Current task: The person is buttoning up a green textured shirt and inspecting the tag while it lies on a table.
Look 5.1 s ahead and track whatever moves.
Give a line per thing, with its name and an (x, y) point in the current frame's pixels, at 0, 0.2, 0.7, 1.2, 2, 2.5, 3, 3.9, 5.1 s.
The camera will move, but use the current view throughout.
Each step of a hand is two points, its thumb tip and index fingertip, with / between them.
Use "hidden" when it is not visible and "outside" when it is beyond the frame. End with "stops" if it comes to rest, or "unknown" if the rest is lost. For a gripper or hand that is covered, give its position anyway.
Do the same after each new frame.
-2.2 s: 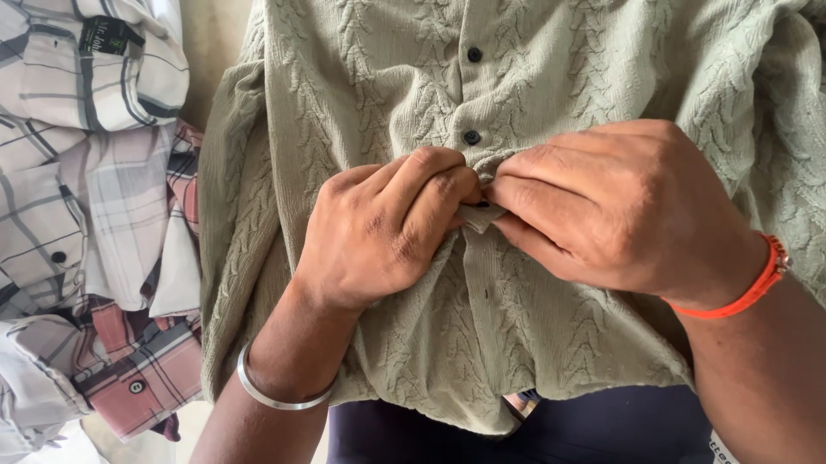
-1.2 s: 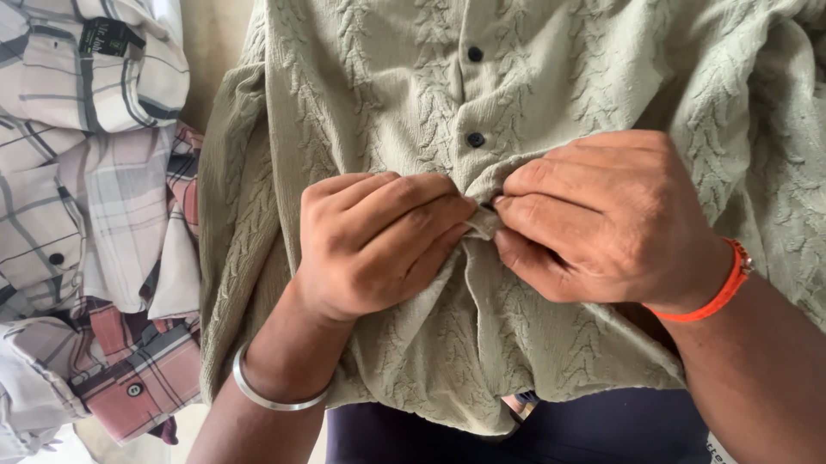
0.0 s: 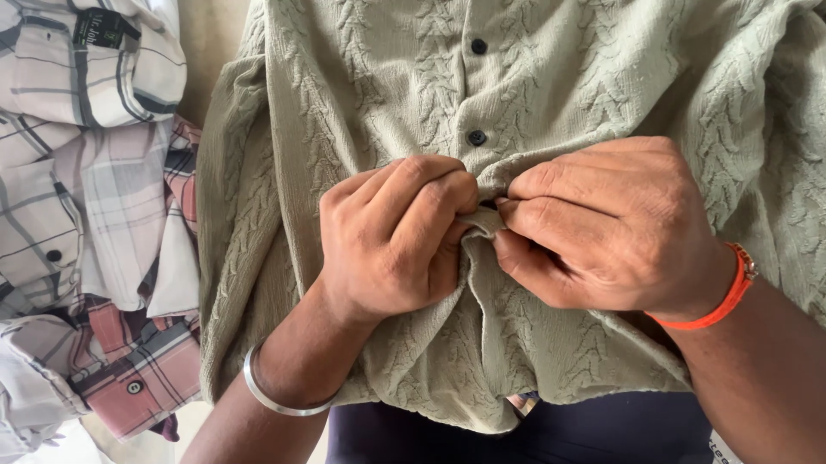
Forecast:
green textured shirt: (494, 126) (494, 130) (487, 116) (482, 112) (479, 116) (473, 118) (474, 116) (482, 125) (490, 168)
left hand: (472, 202)/(469, 187) (467, 201)/(470, 189) (471, 185)/(468, 169) (480, 215)/(495, 204) (470, 190)/(459, 193) (463, 184)/(479, 138) (469, 181)/(473, 154) (489, 216)/(489, 194) (406, 130)/(361, 53)
right hand: (495, 227)/(518, 221) (498, 217)/(529, 214) (492, 196)/(500, 177) (512, 160)/(513, 151) (496, 166)/(504, 158) (485, 170)/(491, 166) (484, 167)/(497, 165) (514, 177)/(510, 170) (543, 84)/outside

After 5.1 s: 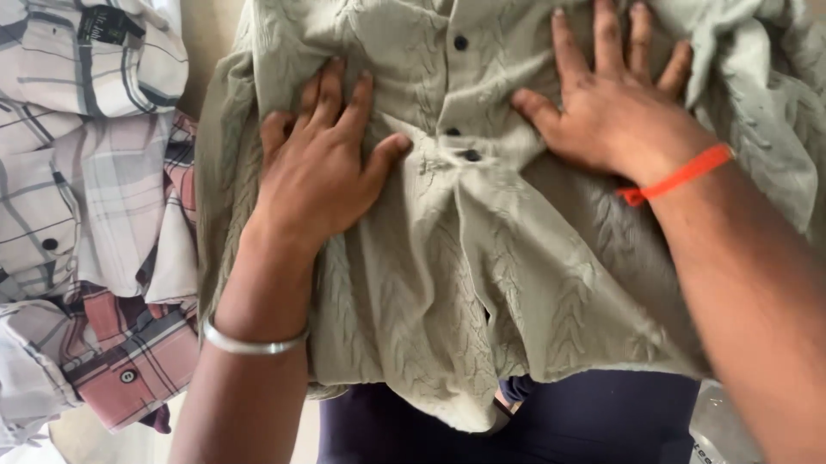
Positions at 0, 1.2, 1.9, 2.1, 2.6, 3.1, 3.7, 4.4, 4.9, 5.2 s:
green textured shirt: (478, 174) (533, 186) (503, 191) (504, 192) (504, 221) (506, 224) (510, 244) (519, 250) (488, 123) (483, 140)
left hand: (400, 138)/(359, 72) (423, 79)/outside outside/(499, 391) (436, 432)/(452, 401) outside/(469, 434) outside/(445, 458) outside/(474, 462) outside (437, 193)/(441, 192) (465, 201)/(462, 195)
right hand: (521, 98)/(563, 12) (638, 197)/(657, 162) (664, 423)/(661, 391) (698, 421)/(697, 402) (590, 446)/(561, 414) outside/(558, 422) (622, 445)/(606, 418) outside (454, 230)/(517, 228) (511, 227)/(538, 236)

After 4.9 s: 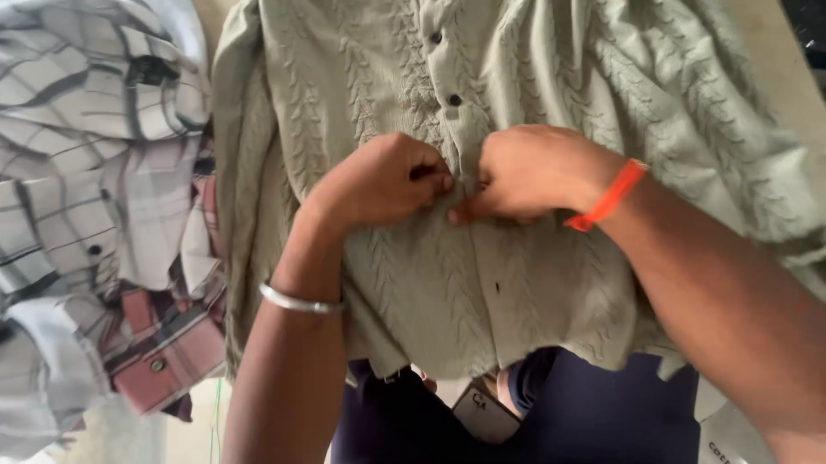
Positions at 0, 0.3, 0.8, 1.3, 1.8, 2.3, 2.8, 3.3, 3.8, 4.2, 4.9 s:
green textured shirt: (490, 113) (486, 132) (482, 141) (483, 143) (482, 141) stops
left hand: (443, 183)/(447, 183) (471, 189)/(467, 185) (476, 210)/(465, 210) (475, 198)/(466, 191) (471, 196)/(466, 189) (478, 201)/(471, 193) (473, 192)/(464, 190) (476, 198)/(462, 193) (475, 195)/(467, 185) (476, 194)/(470, 184) (478, 197)/(472, 174)
right hand: (461, 219)/(523, 217) (517, 216)/(545, 225) (502, 203)/(520, 205) (502, 197)/(525, 209) (495, 193)/(514, 190) (489, 200)/(500, 201) (495, 182)/(518, 192) (488, 200)/(513, 200) (488, 199)/(513, 199) (488, 198)/(494, 201) (486, 202)/(490, 198)

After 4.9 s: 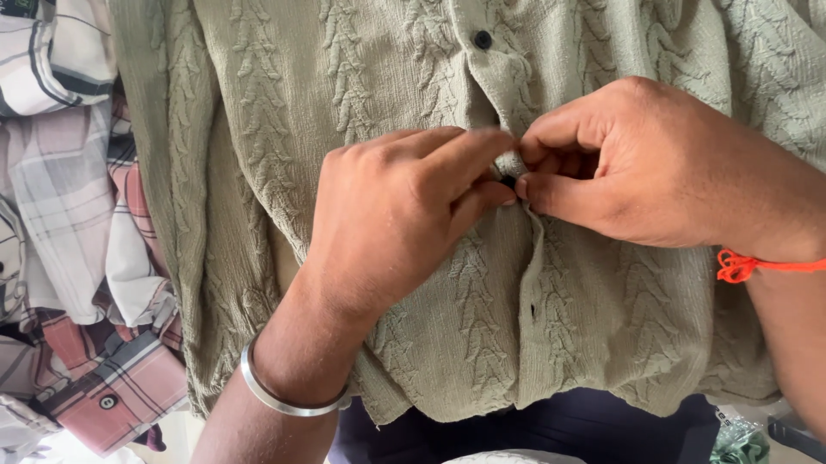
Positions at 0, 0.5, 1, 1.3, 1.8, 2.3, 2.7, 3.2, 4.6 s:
green textured shirt: (506, 98) (499, 103) (498, 104) (496, 100) (489, 92) (486, 94) (493, 98) (484, 96) (490, 88)
left hand: (507, 192)/(498, 155) (503, 200)/(491, 148) (500, 194)/(495, 159) (501, 194)/(499, 185) (499, 179)/(482, 156) (498, 153)/(478, 126) (485, 187)/(483, 171) (483, 158)/(478, 146) (492, 161)/(487, 133)
right hand: (514, 194)/(515, 184) (505, 203)/(511, 183) (504, 198)/(507, 180) (525, 182)/(509, 182) (516, 179)/(508, 163) (523, 170)/(522, 156) (522, 189)/(519, 175) (516, 184)/(519, 166) (518, 179)/(520, 142)

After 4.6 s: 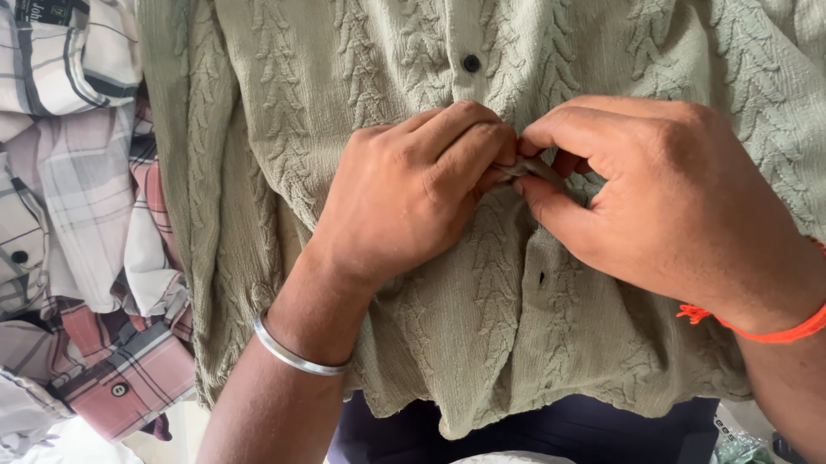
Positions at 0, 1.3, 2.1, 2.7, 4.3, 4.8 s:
green textured shirt: (503, 98) (512, 93) (507, 95) (509, 95) (527, 149) (548, 137)
left hand: (503, 168)/(499, 142) (499, 158)/(497, 140) (497, 159)/(516, 120) (496, 158)/(512, 134) (453, 129)/(407, 40) (458, 90)/outside
right hand: (528, 186)/(531, 151) (536, 138)/(539, 126) (524, 144)/(560, 148) (531, 138)/(553, 133) (554, 118)/(604, 9) (572, 72)/outside

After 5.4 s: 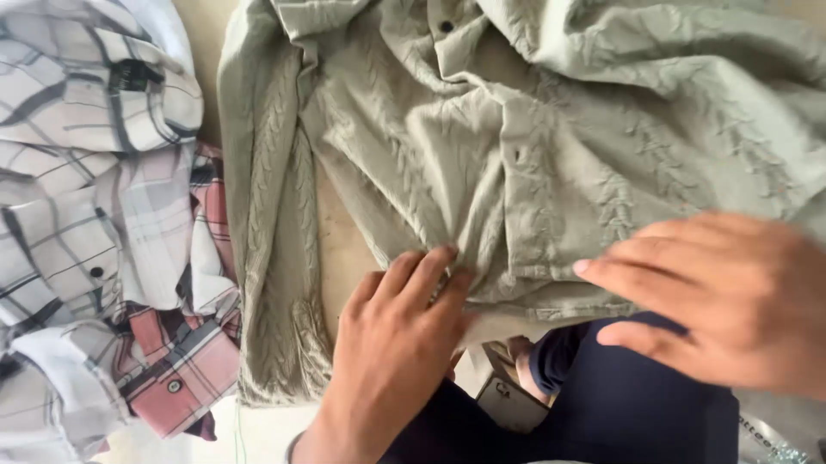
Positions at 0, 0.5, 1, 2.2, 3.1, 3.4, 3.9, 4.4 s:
green textured shirt: (510, 135) (471, 108) (475, 103) (466, 101) (482, 116) (479, 103) (466, 100) (467, 102)
left hand: (479, 323)/(467, 269) (453, 364)/(423, 330) (397, 321)/(395, 297) (522, 338)/(515, 301) (517, 317)/(516, 296) (453, 285)/(456, 243) (464, 208)/(457, 188) (469, 199)/(465, 184)
right hand: (608, 327)/(594, 264) (666, 279)/(669, 270) (575, 280)/(561, 266) (545, 244)/(541, 218) (541, 299)/(532, 267) (482, 242)/(509, 222) (490, 189)/(493, 180) (487, 189)/(491, 182)

